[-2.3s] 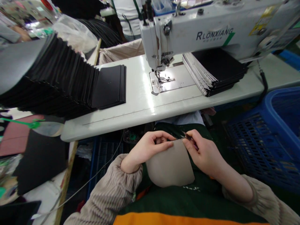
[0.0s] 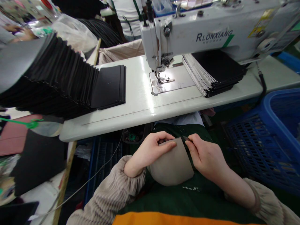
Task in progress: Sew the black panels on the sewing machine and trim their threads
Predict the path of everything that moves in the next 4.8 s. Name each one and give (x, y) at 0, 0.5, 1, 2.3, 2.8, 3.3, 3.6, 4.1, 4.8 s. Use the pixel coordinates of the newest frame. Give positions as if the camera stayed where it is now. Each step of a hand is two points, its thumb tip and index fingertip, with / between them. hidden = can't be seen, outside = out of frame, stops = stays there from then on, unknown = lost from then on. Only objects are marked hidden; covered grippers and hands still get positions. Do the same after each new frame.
black panel with grey backing: (171, 163) (171, 163) (170, 164) (171, 163) (171, 164) (171, 164) (171, 164) (166, 163) (162, 140)
small thread snips: (186, 139) (184, 140) (184, 141) (183, 140) (183, 141) (185, 138) (183, 140) (188, 132) (185, 109)
left hand: (176, 142)/(177, 142) (176, 143)/(178, 141) (177, 143)/(180, 145) (177, 142)/(179, 145) (177, 142)/(179, 147) (176, 142)/(177, 147) (175, 142)/(177, 148) (168, 139)/(171, 141) (159, 115)/(158, 115)
right hand: (187, 144)/(188, 146) (186, 145)/(189, 148) (185, 146)/(185, 147) (183, 146)/(184, 148) (184, 145)/(186, 146) (187, 144)/(188, 146) (185, 146)/(186, 146) (186, 140)/(185, 140) (168, 115)/(167, 113)

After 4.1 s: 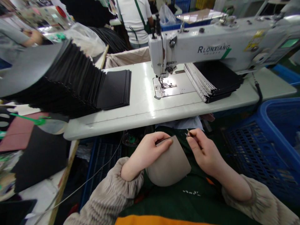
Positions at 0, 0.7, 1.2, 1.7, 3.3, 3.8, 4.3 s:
black panel with grey backing: (168, 162) (166, 139) (164, 133) (160, 123) (130, 109) (142, 115) (144, 123)
small thread snips: (189, 134) (187, 112) (191, 104) (211, 100) hidden hidden hidden
left hand: (171, 139)/(173, 142) (164, 117)/(163, 116) (162, 110)/(161, 116) (147, 95)/(145, 103) (105, 75)/(106, 80) (124, 76)/(123, 82) (108, 81)/(107, 86)
right hand: (187, 141)/(187, 141) (172, 116)/(171, 115) (175, 104)/(174, 106) (194, 104)/(195, 110) unknown

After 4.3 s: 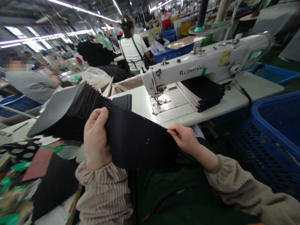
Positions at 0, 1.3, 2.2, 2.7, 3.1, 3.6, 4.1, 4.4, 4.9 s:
black panel with grey backing: (141, 139) (141, 142) (142, 145) (141, 146) (142, 146) (142, 148) stops
left hand: (110, 112)/(110, 115) (110, 116)/(110, 122) (110, 118)/(110, 122) (111, 118)/(111, 122) (111, 118)/(111, 122) (113, 119)/(112, 123) (116, 120)/(115, 123) (117, 121)/(117, 124) (120, 121)/(120, 125)
right hand: (170, 133)/(169, 133) (175, 131)/(174, 130) (173, 130)/(175, 131) (170, 135)/(170, 133) (173, 130)/(173, 128) (169, 136)/(169, 134) (168, 135)/(168, 130) (167, 135)/(165, 133) (167, 134)/(165, 131)

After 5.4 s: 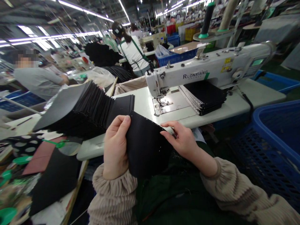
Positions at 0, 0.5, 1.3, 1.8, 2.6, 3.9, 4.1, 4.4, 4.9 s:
black panel with grey backing: (148, 145) (154, 147) (156, 148) (157, 148) (159, 145) (148, 128) (151, 128) (151, 135) (150, 132)
small thread snips: hidden hidden hidden hidden hidden (174, 135) (176, 138) (170, 127) (163, 112)
left hand: (131, 119)/(132, 124) (136, 120)/(137, 125) (146, 123)/(146, 129) (148, 123)/(149, 129) (153, 123)/(153, 128) (146, 98)/(145, 100) (150, 101)/(149, 103) (150, 110)/(152, 110) (152, 112)/(153, 109)
right hand: (164, 133)/(163, 127) (171, 125)/(170, 123) (170, 126)/(169, 125) (171, 127)/(171, 126) (173, 119)/(172, 120) (166, 142)/(166, 140) (169, 144)/(172, 146) (167, 121)/(169, 124) (164, 112)/(158, 108)

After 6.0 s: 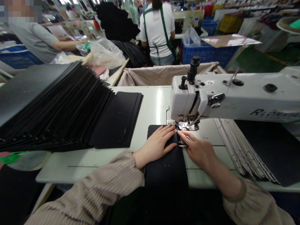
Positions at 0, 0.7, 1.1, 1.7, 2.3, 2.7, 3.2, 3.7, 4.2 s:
black panel with grey backing: (166, 166) (166, 166) (166, 166) (166, 164) (164, 162) (164, 156) (164, 137) (163, 124) (161, 117)
left hand: (176, 145)/(179, 132) (176, 146)/(180, 132) (176, 146)/(179, 132) (174, 144)/(178, 136) (174, 145)/(178, 137) (174, 144)/(178, 136) (172, 143)/(178, 136) stops

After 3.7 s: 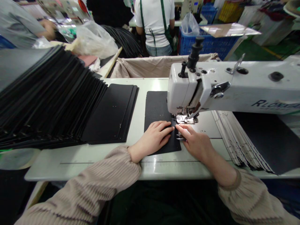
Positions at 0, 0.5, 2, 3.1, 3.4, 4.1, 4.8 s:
black panel with grey backing: (160, 117) (158, 110) (157, 100) (158, 100) (151, 115) (158, 165) (158, 168)
small thread snips: (181, 139) (182, 139) (181, 139) (181, 137) (183, 137) (197, 156) (215, 180)
left hand: (170, 136)/(175, 129) (169, 135)/(175, 128) (169, 131)/(172, 121) (169, 128)/(173, 117) (169, 131)/(166, 122) (172, 188)/(174, 174) (205, 185)/(205, 179)
right hand: (185, 138)/(177, 126) (186, 138)/(177, 126) (185, 138)/(177, 126) (184, 137)/(178, 127) (186, 137)/(180, 128) (226, 185)/(220, 174) (215, 187)/(218, 189)

